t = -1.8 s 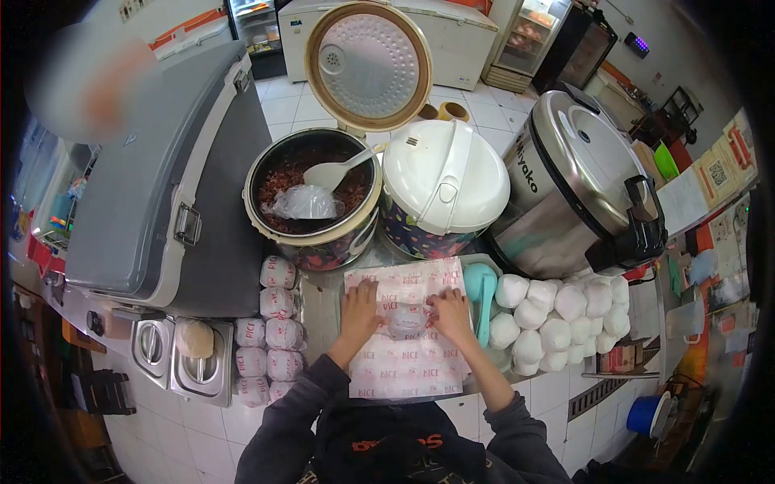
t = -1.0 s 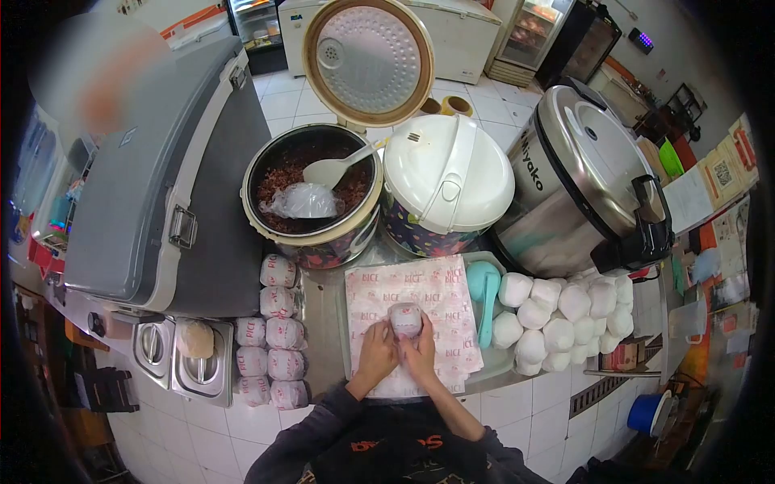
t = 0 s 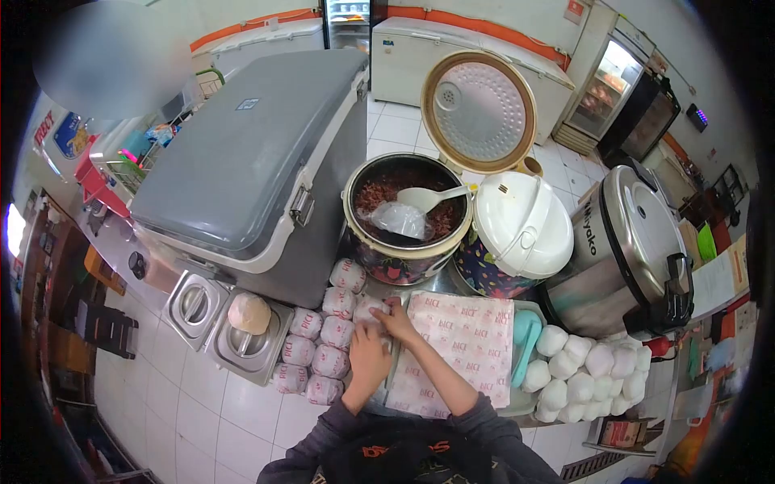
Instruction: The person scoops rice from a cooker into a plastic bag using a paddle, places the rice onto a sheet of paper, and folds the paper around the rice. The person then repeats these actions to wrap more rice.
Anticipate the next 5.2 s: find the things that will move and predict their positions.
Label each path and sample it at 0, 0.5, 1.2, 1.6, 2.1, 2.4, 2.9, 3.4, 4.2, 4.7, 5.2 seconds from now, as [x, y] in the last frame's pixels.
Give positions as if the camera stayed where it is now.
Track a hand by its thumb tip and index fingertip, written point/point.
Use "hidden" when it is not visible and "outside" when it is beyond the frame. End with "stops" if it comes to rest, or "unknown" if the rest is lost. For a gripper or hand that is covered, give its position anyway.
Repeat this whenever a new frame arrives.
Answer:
rice ball wrapped in printed paper: [369, 311] [374, 292] [380, 296] stops
white rice paddle: [429, 197] [429, 197] [433, 174] [424, 170] [420, 188] [425, 193] [427, 200] [436, 153] [420, 159] [415, 177] [436, 164]
small bowl lined with a plastic bag: [398, 220] [398, 220] [417, 213] [372, 265] [385, 297] [381, 293] [377, 291] [368, 213] [406, 188] [393, 185] [374, 207]
molded portion of red rice: hidden hidden hidden hidden hidden hidden hidden [409, 164] [404, 163] [393, 174] [371, 193]
left hand: [385, 347]/[373, 324] [394, 326]/[382, 309] [401, 222]/[414, 198] [337, 273]/[350, 253] [354, 299]/[377, 287] [351, 292]/[375, 274] [346, 287]/[373, 276] [337, 202]/[366, 202] [371, 173]/[402, 168] [361, 165]/[395, 156] [336, 199]/[365, 186]
right hand: [371, 311]/[384, 304] [388, 299]/[394, 292] [441, 162]/[444, 164] [431, 159]/[436, 160] [421, 180]/[426, 182] [431, 184]/[430, 185] [434, 206]/[419, 205] [451, 153]/[435, 137] [462, 183]/[444, 166] [468, 201]/[450, 184] [467, 166]/[455, 160]

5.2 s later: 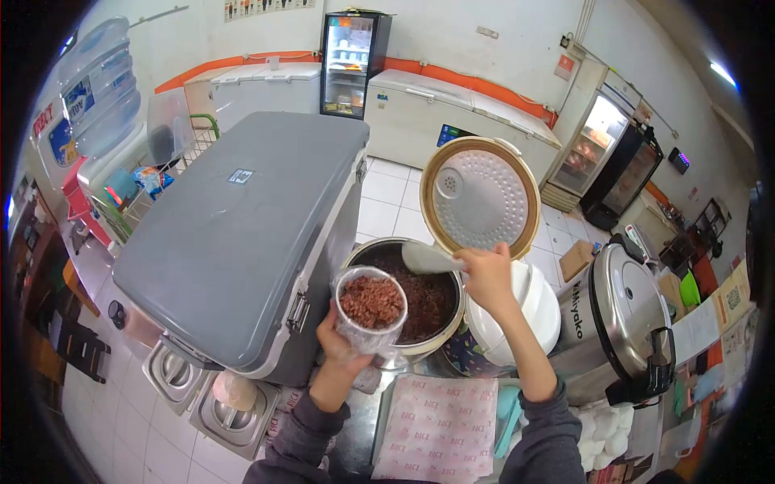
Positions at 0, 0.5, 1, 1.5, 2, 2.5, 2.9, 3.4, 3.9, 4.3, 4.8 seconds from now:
white rice paddle: [434, 260] [416, 306] [413, 281] [419, 282] [407, 310] [404, 302] [421, 284] [436, 301] stops
small bowl lined with a plastic bag: [371, 309] [346, 343] [384, 310] [392, 309] [383, 310] [385, 305] [364, 319] [443, 433] [434, 404] [397, 305] [395, 299]
molded portion of red rice: [371, 301] [346, 335] [393, 299] [406, 306] [385, 312] [404, 302] [393, 337] [449, 405] [483, 442] stops
left hand: [332, 300]/[362, 286] [305, 332]/[337, 317] [353, 293]/[379, 282] [364, 296]/[393, 285] [350, 298]/[381, 285] [354, 297]/[381, 285] [339, 319]/[375, 306] [454, 451]/[464, 426] [457, 427]/[459, 394] [432, 343]/[429, 310] [450, 474]/[455, 449]
right hand: [467, 269]/[454, 261] [426, 303]/[425, 295] [449, 310]/[445, 299] [454, 317]/[450, 304] [437, 305]/[447, 326] [433, 293]/[444, 311] [440, 287]/[451, 297] [504, 420]/[501, 415] outside [462, 469]/[461, 468] [471, 431]/[472, 428]

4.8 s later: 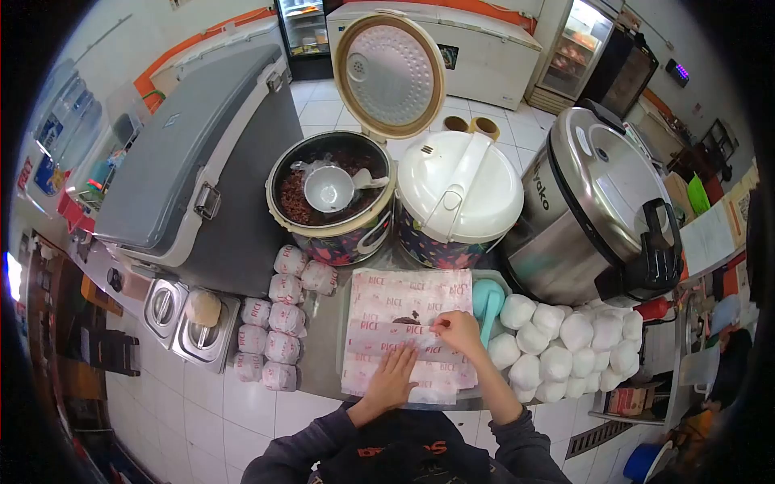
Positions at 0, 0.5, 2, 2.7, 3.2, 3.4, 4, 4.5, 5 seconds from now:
left hand: [415, 384]/[416, 351] [413, 375]/[411, 341] [412, 375]/[411, 342] [406, 372]/[405, 346] [393, 358]/[399, 340] [381, 363]/[387, 344] [379, 336]/[380, 333] [378, 326]/[378, 315] [383, 353]/[385, 337]
right hand: [433, 330]/[436, 327] [419, 291]/[421, 288] [417, 305]/[417, 304] [411, 347]/[411, 340] [409, 356]/[407, 344] [414, 362]/[412, 347] [433, 345]/[433, 343] [433, 334]/[431, 325] [416, 356]/[424, 335]

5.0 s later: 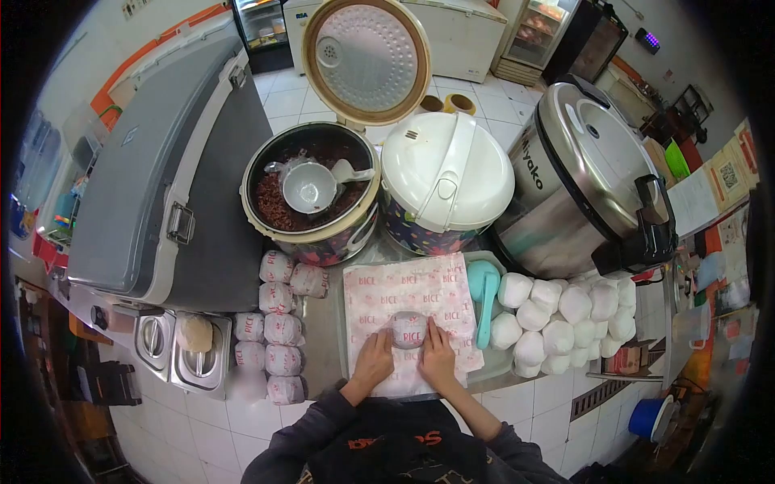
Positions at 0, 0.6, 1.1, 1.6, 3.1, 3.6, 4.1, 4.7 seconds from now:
white rice paddle: [349, 174] [349, 174] [349, 174] [349, 174] [323, 139] [320, 154] [326, 192] [329, 166]
small bowl lined with a plastic bag: [309, 188] [309, 188] [309, 188] [309, 188] [278, 178] [303, 283] [303, 284] [273, 269]
RICE-printed paper wrapper: [409, 329] [385, 317] [323, 330] [306, 311] [299, 307] stops
left hand: [387, 351]/[387, 334] [388, 356]/[380, 332] [326, 340]/[315, 328] [343, 336]/[330, 322] [246, 192]/[241, 166] [267, 296]/[290, 278] [271, 294]/[293, 271] [241, 279]/[268, 263]
right hand: [421, 348]/[427, 326] [382, 325]/[389, 300] [321, 337]/[319, 313] [308, 308]/[314, 297] [329, 136]/[337, 138] [319, 145]/[327, 144] [325, 186]/[322, 188] [326, 161]/[325, 160]

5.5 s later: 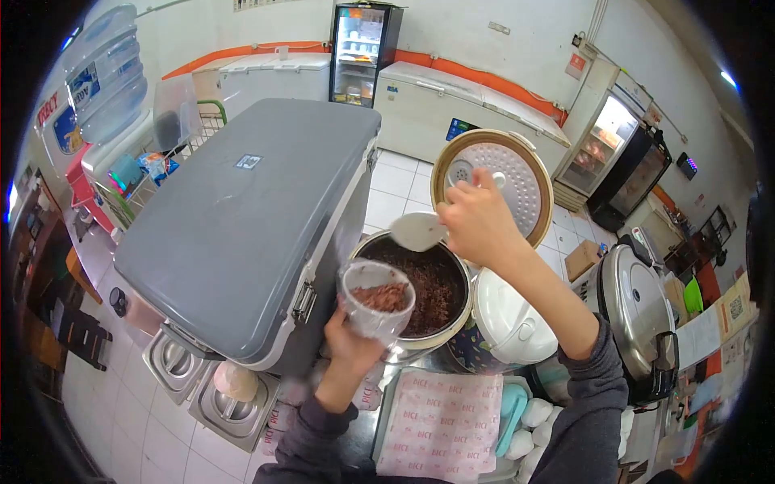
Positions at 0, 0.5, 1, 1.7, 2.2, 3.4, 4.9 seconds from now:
white rice paddle: [423, 230] [438, 253] [457, 245] [422, 303] [403, 264] [405, 250] [416, 293]
small bowl lined with a plastic bag: [377, 300] [352, 362] [348, 359] [348, 359] [347, 359] [366, 362] [363, 353]
molded portion of red rice: [380, 296] [352, 364] [347, 360] [346, 361] [345, 360] [364, 363] [361, 355]
left hand: [342, 295]/[373, 279] [320, 364]/[344, 348] [314, 356]/[342, 339] [315, 356]/[342, 340] [312, 357]/[341, 340] [332, 362]/[359, 342] [326, 354]/[355, 337]
right hand: [450, 226]/[447, 224] [421, 274]/[419, 271] [431, 276]/[434, 266] [421, 285]/[424, 279] [423, 273]/[429, 273] [425, 260]/[429, 261] [423, 287]/[416, 288]

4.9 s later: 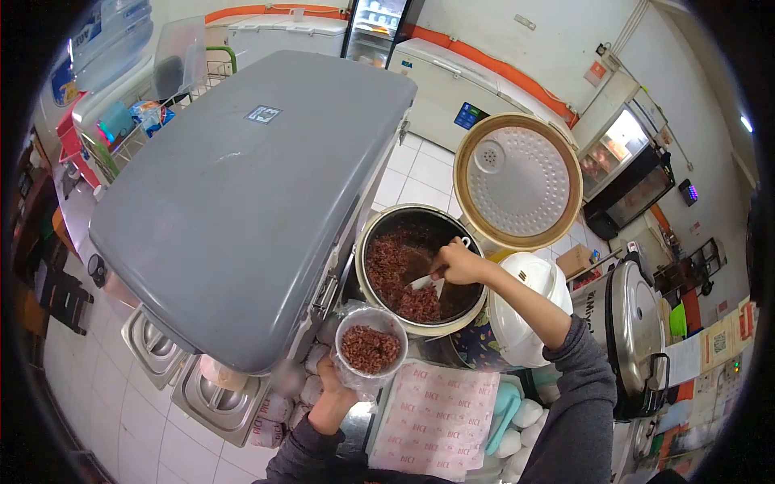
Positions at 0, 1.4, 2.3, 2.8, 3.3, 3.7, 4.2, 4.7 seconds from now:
white rice paddle: [426, 282] [453, 231] [432, 258] [445, 269] stops
small bowl lined with a plastic bag: [369, 345] [406, 267] [399, 282] [431, 400] [451, 413] [402, 368] [397, 372] [397, 372]
molded portion of red rice: [369, 348] [414, 259] [403, 277] [444, 402] [439, 424] stops
left hand: [331, 345]/[363, 328] [384, 265]/[413, 248] [380, 286]/[408, 267] [442, 414]/[450, 378] [459, 432]/[468, 405] [425, 411]/[441, 393] [407, 469]/[409, 463] unknown
right hand: [439, 278]/[432, 278] [483, 262]/[485, 246] [489, 262]/[490, 279] [517, 343]/[517, 334] [445, 482]/[444, 475] [448, 477]/[451, 468] [447, 465]/[449, 462] unknown

